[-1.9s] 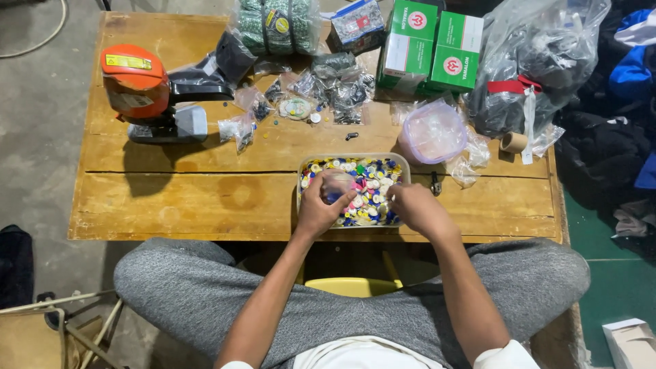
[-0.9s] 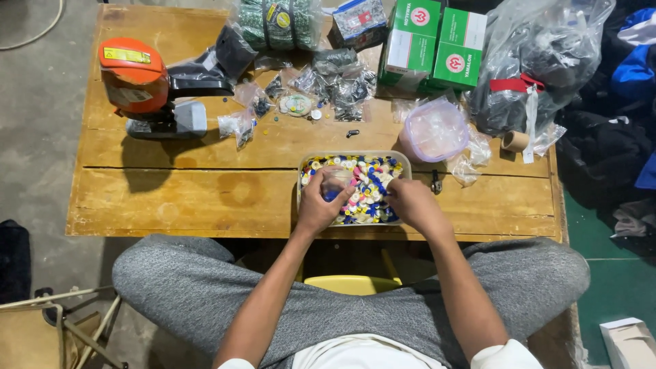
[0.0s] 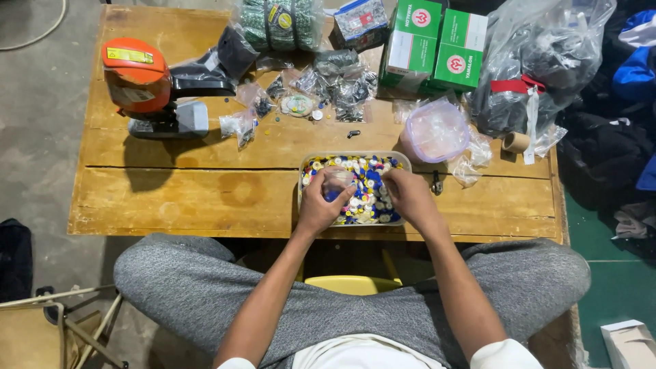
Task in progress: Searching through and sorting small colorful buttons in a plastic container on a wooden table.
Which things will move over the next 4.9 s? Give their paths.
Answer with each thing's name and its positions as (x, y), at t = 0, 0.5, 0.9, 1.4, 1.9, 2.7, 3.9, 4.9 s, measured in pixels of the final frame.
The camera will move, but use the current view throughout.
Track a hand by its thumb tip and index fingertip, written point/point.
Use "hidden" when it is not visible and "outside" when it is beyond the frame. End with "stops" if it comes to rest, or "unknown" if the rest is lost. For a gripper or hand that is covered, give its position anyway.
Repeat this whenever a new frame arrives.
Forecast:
small clear plastic bag of blue buttons: (337, 182) (339, 185) (347, 192) (345, 188) (348, 181) (354, 190) (344, 179) (353, 188)
left hand: (355, 188)/(344, 170) (357, 191)/(342, 170) (366, 200)/(354, 179) (354, 199)/(352, 174) (355, 197)/(347, 167) (363, 197)/(359, 178) (352, 192)/(341, 166) (359, 194)/(354, 177)
right hand: (388, 186)/(381, 176) (374, 194)/(367, 184) (374, 178)/(371, 167) (383, 177)/(378, 170) (376, 192)/(369, 180) (375, 178)/(380, 165) (371, 187)/(370, 177) (380, 171)/(374, 165)

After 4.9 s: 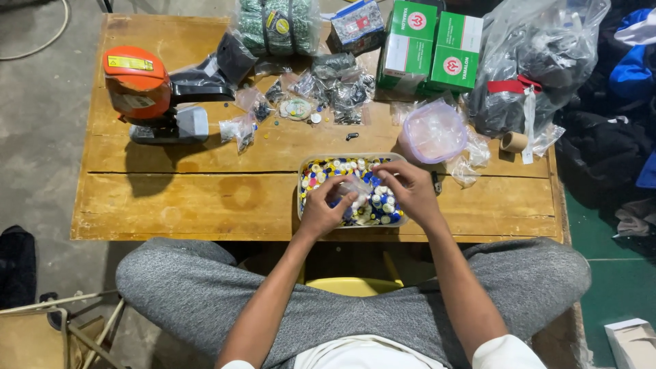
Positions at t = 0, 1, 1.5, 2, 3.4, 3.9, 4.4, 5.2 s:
small clear plastic bag of blue buttons: (352, 191) (349, 190) (347, 189) (347, 189) (348, 185) (343, 183) (336, 182) (349, 198)
left hand: (358, 196)/(352, 180) (351, 187)/(344, 177) (350, 188)/(344, 177) (350, 187)/(344, 176) (347, 199)/(345, 175) (351, 196)/(341, 170) (353, 192)/(339, 168) (361, 205)/(359, 188)
right hand: (378, 173)/(372, 167) (369, 196)/(366, 190) (382, 183)/(376, 174) (385, 175)/(378, 164) (377, 180)/(379, 164) (378, 180)/(373, 169) (376, 189)/(374, 183) (364, 190)/(357, 185)

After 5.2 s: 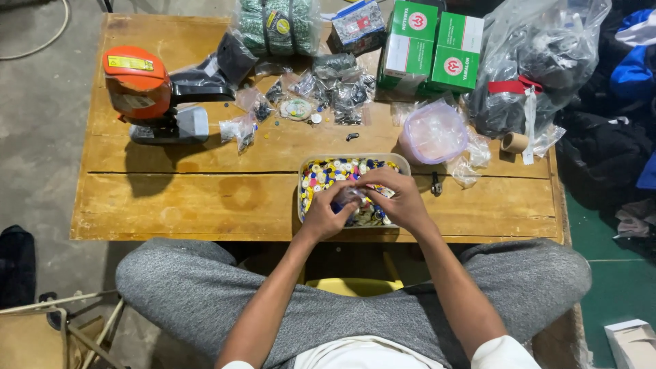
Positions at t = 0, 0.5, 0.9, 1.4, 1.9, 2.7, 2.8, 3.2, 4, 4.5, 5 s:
small clear plastic bag of blue buttons: (348, 198) (341, 187) (341, 182) (348, 191) (352, 197) (340, 181) (340, 179) (341, 181) (351, 195) (350, 194) (350, 189)
left hand: (360, 204)/(359, 188) (345, 188)/(340, 171) (351, 195)/(336, 171) (357, 194)/(348, 178) (361, 196)/(357, 183) (346, 194)/(337, 168) (348, 193)/(335, 167) (351, 190)/(337, 168) (355, 199)/(357, 180) stops
right hand: (364, 190)/(357, 185) (385, 180)/(379, 169) (373, 182)/(369, 173) (374, 178)/(370, 173) (366, 185)/(358, 181) (379, 185)/(370, 172) (376, 183)/(371, 172) (376, 179)/(379, 173) (363, 185)/(357, 180) (362, 192)/(359, 187) (372, 177)/(370, 162)

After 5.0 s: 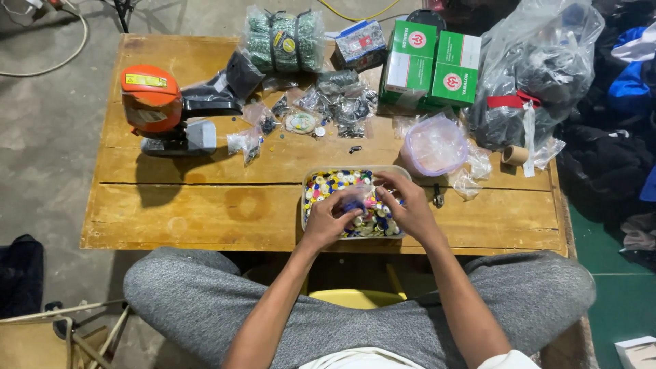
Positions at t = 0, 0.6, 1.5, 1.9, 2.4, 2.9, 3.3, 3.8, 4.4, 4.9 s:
small clear plastic bag of blue buttons: (355, 200) (348, 202) (337, 197) (343, 200) (356, 210) (345, 201) (348, 202) (356, 212) (346, 198) (342, 199)
left hand: (363, 212)/(361, 190) (354, 218)/(347, 198) (353, 203)/(342, 187) (359, 208)/(349, 188) (367, 220)/(366, 201) (361, 208)/(353, 192) (359, 215)/(353, 190) (366, 225)/(366, 196) (357, 213)/(350, 190) (353, 210)/(347, 197)
right hand: (376, 188)/(373, 174) (381, 217)/(371, 202) (361, 214)/(357, 202) (366, 209)/(361, 201) (367, 204)/(369, 199) (379, 221)/(377, 209) (386, 203)/(380, 192) (370, 201)/(365, 197) (371, 209)/(361, 197) (380, 207)/(370, 198)

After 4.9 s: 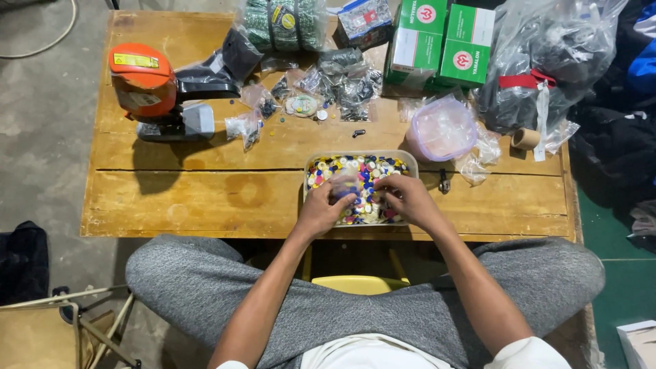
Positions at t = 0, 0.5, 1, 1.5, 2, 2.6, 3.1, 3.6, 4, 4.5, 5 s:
small clear plastic bag of blue buttons: (344, 187) (348, 193) (351, 194) (352, 193) (355, 198) (345, 191) (354, 195) stops
left hand: (355, 197)/(349, 184) (361, 194)/(360, 180) (361, 197)/(362, 183) (362, 197)/(364, 182) (365, 203)/(367, 184) (358, 195)/(356, 177) (367, 205)/(364, 178) (365, 204)/(366, 180) (365, 213)/(368, 193) (371, 217)/(371, 198) (365, 216)/(364, 198)
right hand: (384, 194)/(373, 185) (390, 180)/(384, 172) (383, 185)/(378, 174) (382, 191)/(379, 185) (376, 188)/(365, 179) (374, 190)/(366, 183) (377, 176)/(372, 168) (366, 198)/(365, 186) (376, 188)/(372, 185) (372, 194)/(367, 192) (376, 194)/(369, 191)

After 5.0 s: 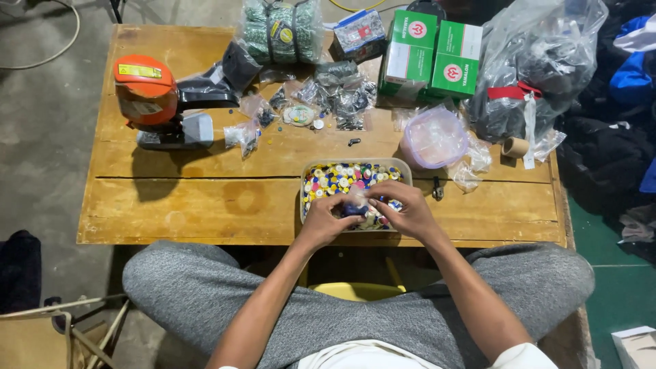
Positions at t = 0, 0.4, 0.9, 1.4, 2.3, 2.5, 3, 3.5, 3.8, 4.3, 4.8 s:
small clear plastic bag of blue buttons: (355, 202) (357, 204) (356, 201) (346, 200) (329, 192) (333, 196) (337, 196) (342, 199) (347, 202) (340, 198) (345, 191)
left hand: (361, 221)/(360, 204) (361, 217)/(362, 198) (361, 216)/(359, 197) (365, 210)/(357, 184) (346, 191)/(333, 176) (348, 195)/(342, 183) (352, 198)/(345, 184) (358, 203)/(350, 187) (361, 207)/(356, 190) (353, 203)/(345, 187) (356, 210)/(342, 179)
right hand: (371, 199)/(364, 196) (373, 199)/(366, 195) (372, 196)/(368, 192) (365, 200)/(358, 195) (373, 199)/(364, 189) (374, 190)/(369, 176) (376, 186)/(372, 177) (379, 189)/(378, 183) (373, 191)/(369, 186) (379, 201)/(368, 187) (374, 198)/(370, 190)

